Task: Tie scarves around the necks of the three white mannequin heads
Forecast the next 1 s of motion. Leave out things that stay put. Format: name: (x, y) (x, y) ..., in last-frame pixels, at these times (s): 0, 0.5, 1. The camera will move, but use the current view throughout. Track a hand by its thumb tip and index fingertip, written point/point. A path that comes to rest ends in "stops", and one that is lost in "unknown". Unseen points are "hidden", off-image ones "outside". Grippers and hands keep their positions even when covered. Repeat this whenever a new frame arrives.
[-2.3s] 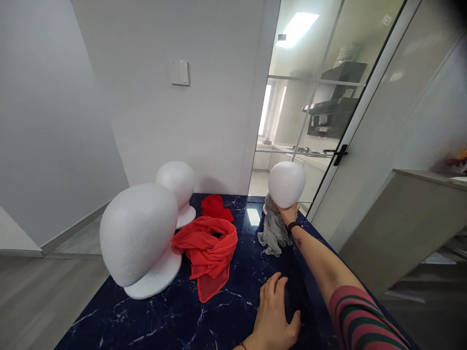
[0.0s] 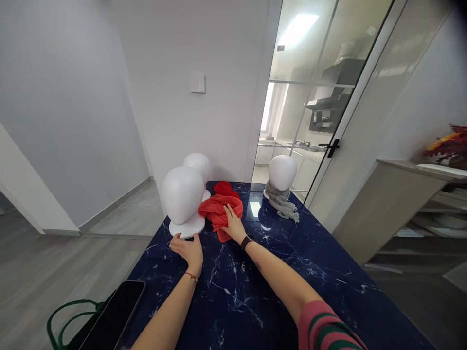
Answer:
white mannequin head: (184, 199) (184, 199) (199, 204)
coral red scarf: (220, 212) (257, 232) (262, 230)
left hand: (193, 234)/(181, 232) (196, 218)/(179, 214) (218, 227)/(192, 221)
right hand: (223, 225)/(225, 206) (266, 243)/(264, 237) (278, 241)/(272, 232)

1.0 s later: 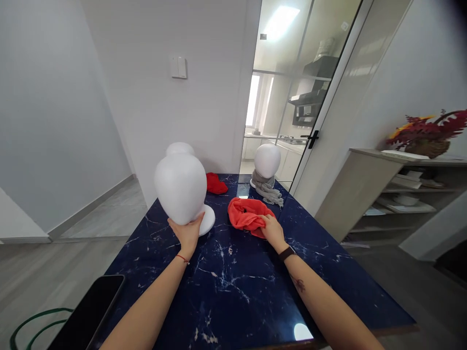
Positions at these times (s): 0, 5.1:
white mannequin head: (182, 193) (217, 195)
coral red scarf: (248, 216) (263, 244)
left hand: (203, 214)/(175, 210) (247, 274)/(257, 253)
right hand: (263, 225)/(258, 217) (285, 217)/(282, 210)

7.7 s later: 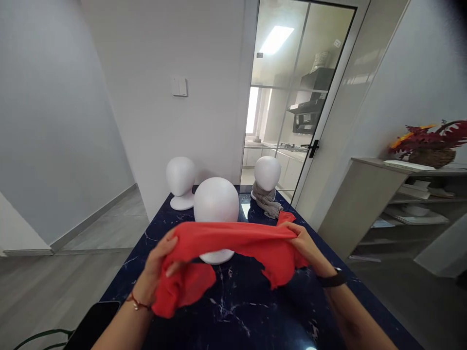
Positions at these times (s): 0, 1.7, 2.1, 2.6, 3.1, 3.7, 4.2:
coral red scarf: (230, 241) (246, 234) (249, 233) (250, 234) (247, 251) (247, 263) (238, 286)
left hand: (181, 242)/(191, 239) (201, 246)/(193, 235) (220, 251)/(209, 235) (220, 251)/(209, 236) (213, 247)/(209, 238) (203, 244)/(206, 238) (221, 250)/(209, 237)
right hand: (282, 237)/(280, 235) (229, 241)/(229, 231) (231, 239)/(230, 231) (234, 244)/(232, 235) (222, 275)/(217, 260) (224, 285)/(215, 263) (206, 323)/(192, 300)

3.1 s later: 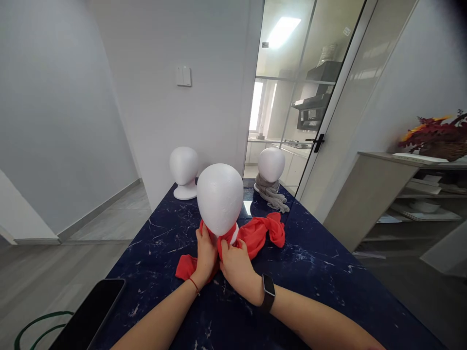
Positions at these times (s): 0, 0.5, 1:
coral red scarf: (250, 236) (250, 247) (241, 268)
left hand: (215, 231)/(212, 223) (206, 228)/(209, 223) (224, 235)/(212, 222)
right hand: (224, 258)/(219, 244) (226, 268)/(218, 247) (208, 301)/(195, 279)

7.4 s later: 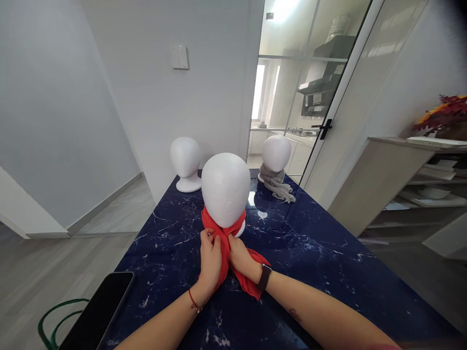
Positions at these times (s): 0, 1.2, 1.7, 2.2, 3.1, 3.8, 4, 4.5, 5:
coral red scarf: (224, 240) (234, 253) (230, 255) (221, 245) (235, 245) (237, 241) (238, 245) stops
left hand: (218, 235)/(216, 232) (231, 236)/(233, 245) (238, 239)/(238, 247) (219, 238)/(219, 236) (223, 242)/(228, 242) (224, 239)/(227, 237) (228, 241)/(233, 234) stops
right hand: (226, 244)/(222, 245) (226, 257)/(223, 247) (230, 254)/(226, 241) (232, 247)/(232, 244) (228, 243)/(229, 234) (243, 233)/(237, 233) (242, 228)/(235, 233) (238, 233)/(238, 228) (239, 229)/(236, 232)

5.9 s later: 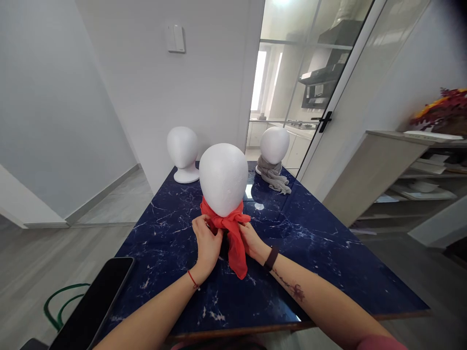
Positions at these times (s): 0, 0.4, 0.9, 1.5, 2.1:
left hand: (219, 227)/(214, 219) (222, 226)/(221, 229) (224, 228)/(223, 229) (223, 226)/(221, 227) (225, 230)/(225, 223)

